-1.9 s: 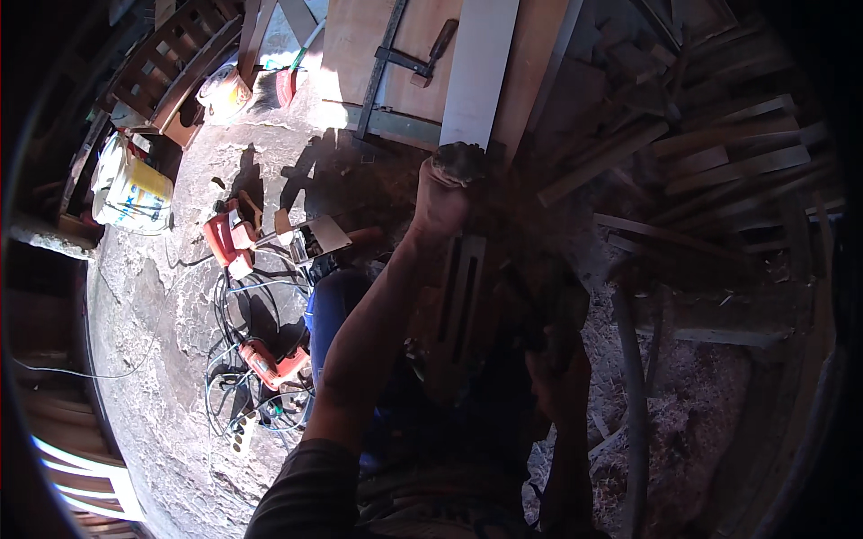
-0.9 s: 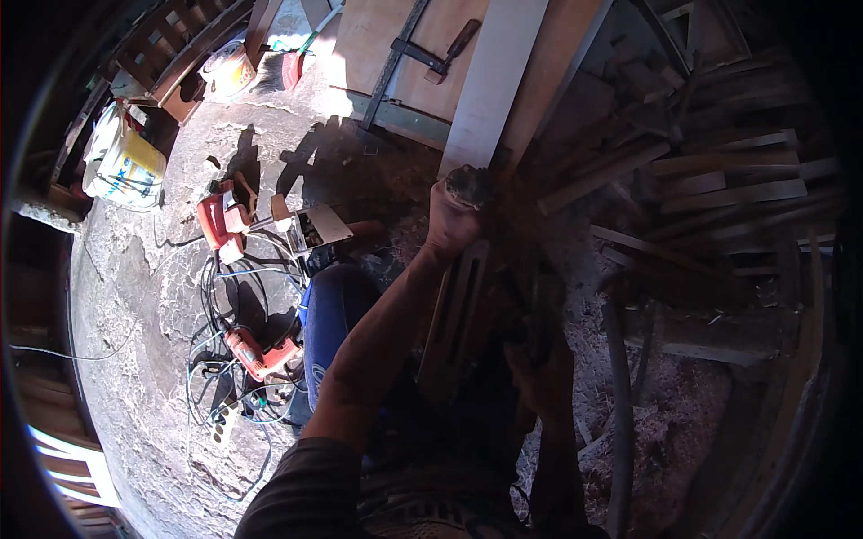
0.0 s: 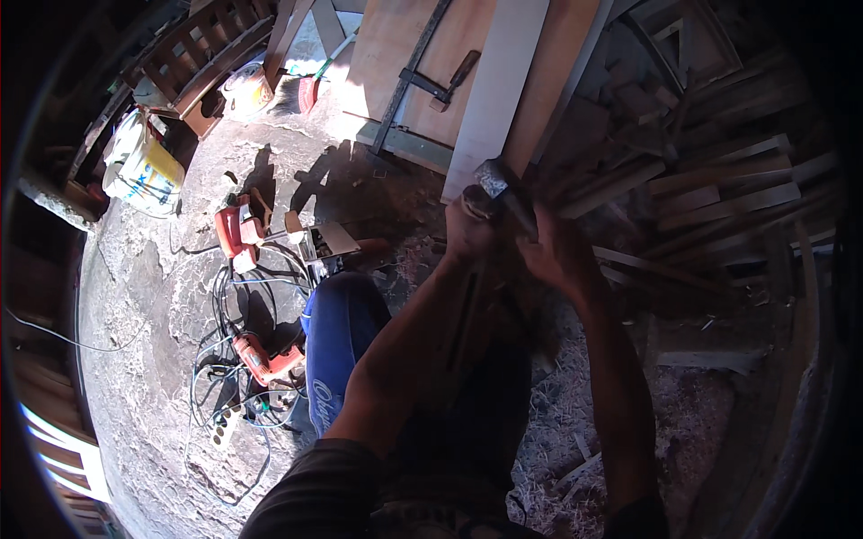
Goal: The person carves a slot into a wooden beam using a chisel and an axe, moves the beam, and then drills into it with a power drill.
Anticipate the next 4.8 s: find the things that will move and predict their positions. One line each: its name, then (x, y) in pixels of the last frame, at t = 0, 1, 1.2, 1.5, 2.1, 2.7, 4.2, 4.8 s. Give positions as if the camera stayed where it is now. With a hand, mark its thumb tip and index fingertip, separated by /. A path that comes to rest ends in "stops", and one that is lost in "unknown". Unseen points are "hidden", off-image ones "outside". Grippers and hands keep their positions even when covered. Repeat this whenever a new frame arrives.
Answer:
chisel with a mushroomed wooden handle: (477, 203) (466, 181) (473, 173) (478, 173) (475, 173) (474, 175) (458, 191) (470, 179)
small axe with a wooden handle: (512, 199) (494, 177) (512, 173) (541, 156) (536, 127) (528, 121) (480, 184) (551, 269)
left hand: (500, 196)/(498, 184) (493, 181)/(487, 179) (501, 183)/(493, 183) (504, 180)/(494, 185) (497, 177)/(483, 183) (497, 183)/(482, 189) (484, 202)/(481, 203) (503, 198)/(501, 188)
right hand: (523, 234)/(529, 201) (515, 199)/(518, 176) (526, 206)/(527, 182) (537, 187)/(540, 164) (529, 166)/(534, 145) (520, 164)/(522, 147) (511, 192)/(512, 173) (538, 291)/(544, 269)

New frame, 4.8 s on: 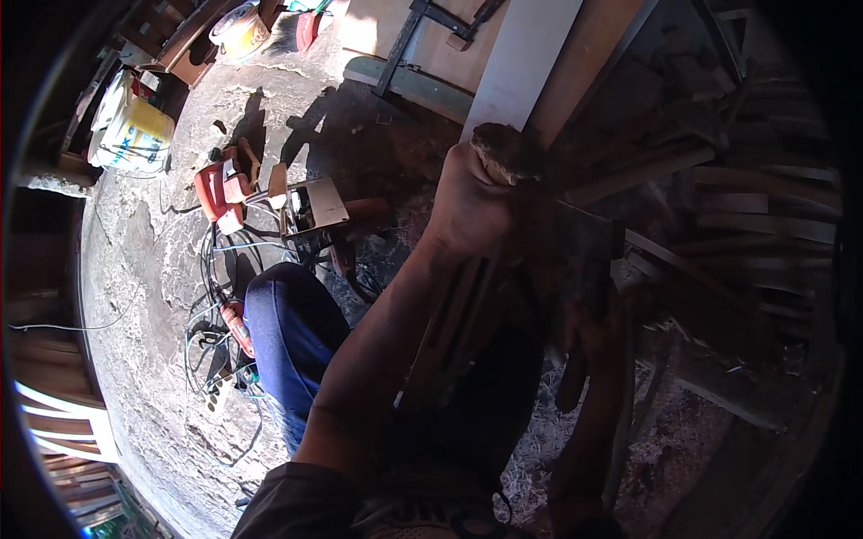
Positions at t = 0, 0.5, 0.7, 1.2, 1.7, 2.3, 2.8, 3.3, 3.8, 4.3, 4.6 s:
chisel with a mushroomed wooden handle: (504, 154) (509, 150) (518, 164) (516, 146) (512, 146) (503, 134) (513, 161) (502, 146) (513, 153) (496, 165) (489, 159)
small axe with a wooden handle: (588, 276) (585, 288) (585, 275) (590, 128) (545, 146) (585, 196) (590, 199) (577, 123) (542, 146) (539, 159) (580, 75)
left hand: (547, 187)/(547, 172) (541, 169)/(539, 162) (540, 182)/(537, 176) (541, 161)/(535, 156) (538, 165)/(529, 166) (531, 153)/(529, 140) (538, 175)/(537, 164) (528, 155)/(523, 156) (531, 169)/(524, 169) (528, 183)/(526, 180) (516, 171)/(506, 175)
right hand: (568, 302)/(579, 273) (559, 312)/(571, 284) (564, 299)/(576, 264) (595, 171)/(595, 144) (567, 178)/(565, 143) (571, 230)/(586, 179) (577, 229)/(582, 190) (564, 159)/(573, 143) (564, 158)/(564, 138) (562, 188)/(561, 161) (584, 115)/(588, 96)

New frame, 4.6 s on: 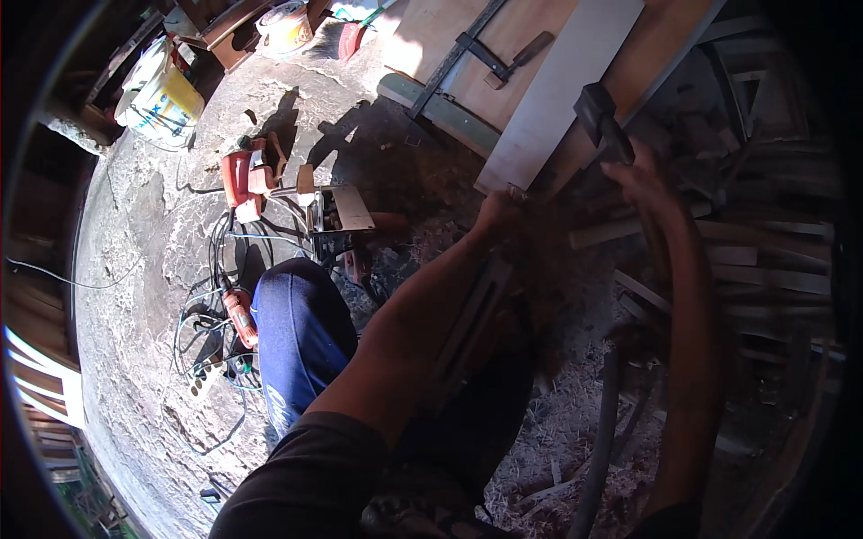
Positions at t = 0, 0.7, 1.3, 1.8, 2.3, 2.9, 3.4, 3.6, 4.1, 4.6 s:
chisel with a mushroomed wooden handle: (516, 195) (509, 210) (513, 212) (523, 291) (508, 208) (521, 212) (514, 212) (507, 216) (510, 220) (481, 327)
small axe with a wooden handle: (611, 135) (551, 206) (581, 183) (574, 315) (563, 360) (615, 199) (594, 168) (559, 203) (593, 167) (558, 275)
left hand: (538, 210)/(528, 212) (526, 226)/(518, 228) (530, 231)/(526, 233) (543, 318)/(543, 304) (536, 231)/(536, 228) (537, 234)/(537, 233) (530, 237)/(530, 232) (530, 241)/(525, 241) (528, 245)/(526, 241) (508, 341)/(513, 324)
right hand: (608, 170)/(613, 153) (569, 229)/(566, 200) (569, 222)/(576, 197) (555, 332)/(566, 312) (542, 381)/(557, 359) (590, 237)/(601, 215) (579, 209)/(586, 194) (575, 231)/(572, 212) (573, 210)/(579, 197) (547, 297)/(565, 253)

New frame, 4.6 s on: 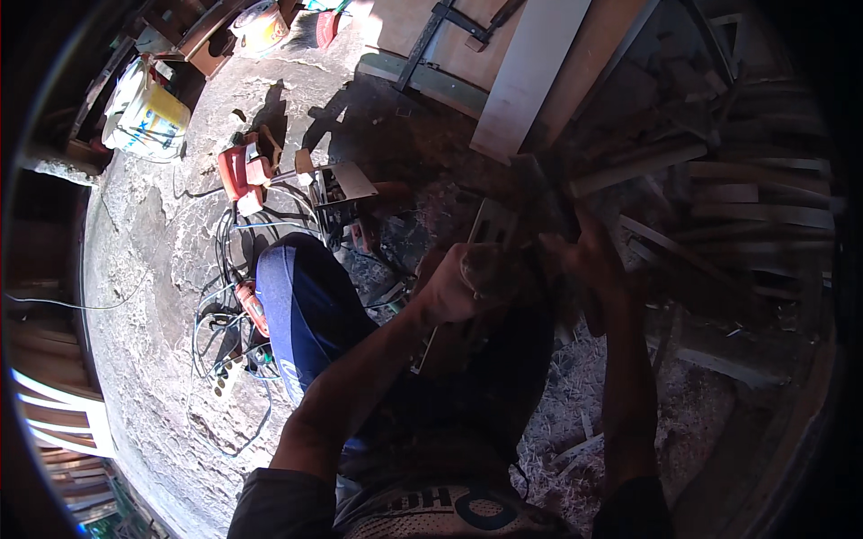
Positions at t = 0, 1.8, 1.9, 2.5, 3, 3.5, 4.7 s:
chisel with a mushroomed wooden handle: (488, 272) (473, 257) (469, 246) (489, 213) (448, 193) (474, 186) (498, 174)
small axe with a wooden handle: (556, 213) (577, 312) (576, 315) (573, 326) (569, 341) (562, 352) (561, 132)
left hand: (517, 283)/(520, 265) (507, 279)/(500, 272) (511, 272)/(504, 266) (515, 224)/(512, 220) (505, 213)/(500, 198) (508, 200)/(512, 190) (516, 190)/(516, 188)
right hand: (549, 235)/(559, 191) (558, 330)/(575, 303) (558, 331)/(574, 307) (550, 342)/(562, 327) (548, 356)/(559, 342) (541, 370)/(552, 351) (571, 170)/(566, 143)

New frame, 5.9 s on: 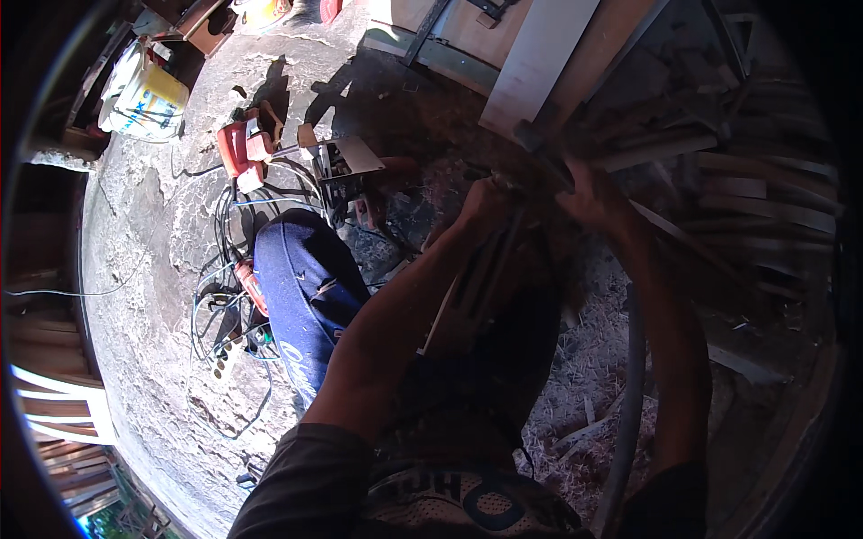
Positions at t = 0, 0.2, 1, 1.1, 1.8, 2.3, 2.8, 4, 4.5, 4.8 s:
chisel with a mushroomed wooden handle: (503, 182) (497, 202) (438, 285) (447, 281) (453, 271) (462, 278) (448, 342) hidden hidden hidden
small axe with a wooden handle: (550, 159) (544, 199) (567, 295) (561, 303) (588, 309) (563, 304) (545, 334) (596, 310) (565, 328) (561, 326)
left hand: (523, 197)/(522, 194) (522, 213)/(520, 206) (481, 281)/(476, 267) (486, 283)/(479, 271) (493, 286)/(494, 269) (489, 298)/(496, 276) (472, 353)/(480, 339) (436, 226)/(434, 191) (373, 229)/(378, 217) (414, 231)/(414, 213)
right hand: (558, 193)/(552, 161) (549, 224)/(548, 178) (546, 323)/(561, 293) (537, 331)/(550, 304) (556, 361)/(603, 293) (532, 379)/(572, 318) (518, 373)/(552, 326) (568, 331)/(591, 314) (540, 387)/(558, 379) (544, 395)/(561, 383)

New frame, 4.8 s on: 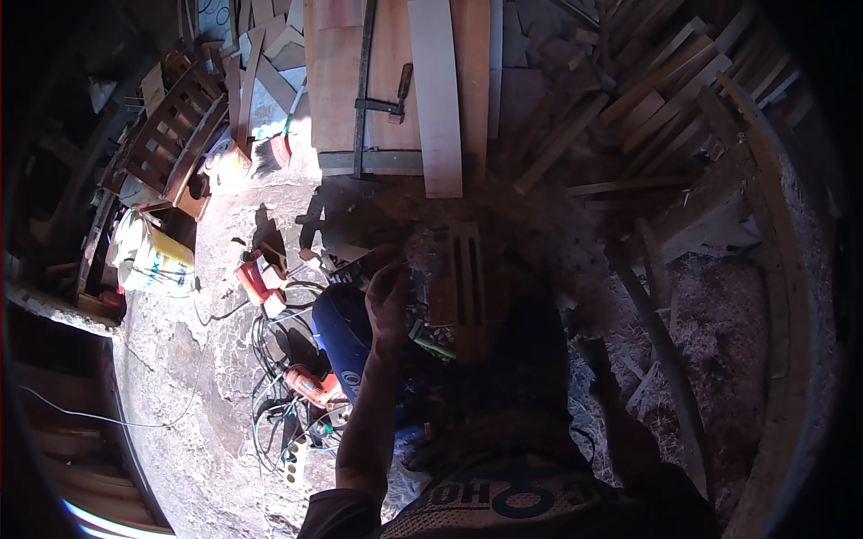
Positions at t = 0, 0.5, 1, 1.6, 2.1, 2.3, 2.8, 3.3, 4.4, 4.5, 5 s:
small axe with a wooden handle: (580, 323) (580, 318) (590, 345) stops
wooden beam with two slots: (468, 305) (471, 316) (474, 319) (482, 322) (481, 338) (469, 341) stops
left hand: (408, 275)/(405, 265) (488, 346)/(481, 348) (496, 350)/(479, 348) (500, 351)/(460, 342) (496, 363)/(455, 349) (470, 357)/(452, 347) (386, 513)/(387, 513) (402, 475)/(408, 468) (393, 509)/(392, 496) (360, 510)/(371, 509) (407, 512)/(413, 509)
right hand: (593, 386)/(604, 369) (572, 327)/(579, 315) (485, 277)/(483, 270) (494, 297)/(496, 289) (490, 293)/(491, 291) (516, 320)/(520, 322) (628, 495)/(628, 497) (627, 457)/(617, 456) (639, 479)/(630, 483) (636, 484)/(627, 487) (635, 466)/(631, 470)

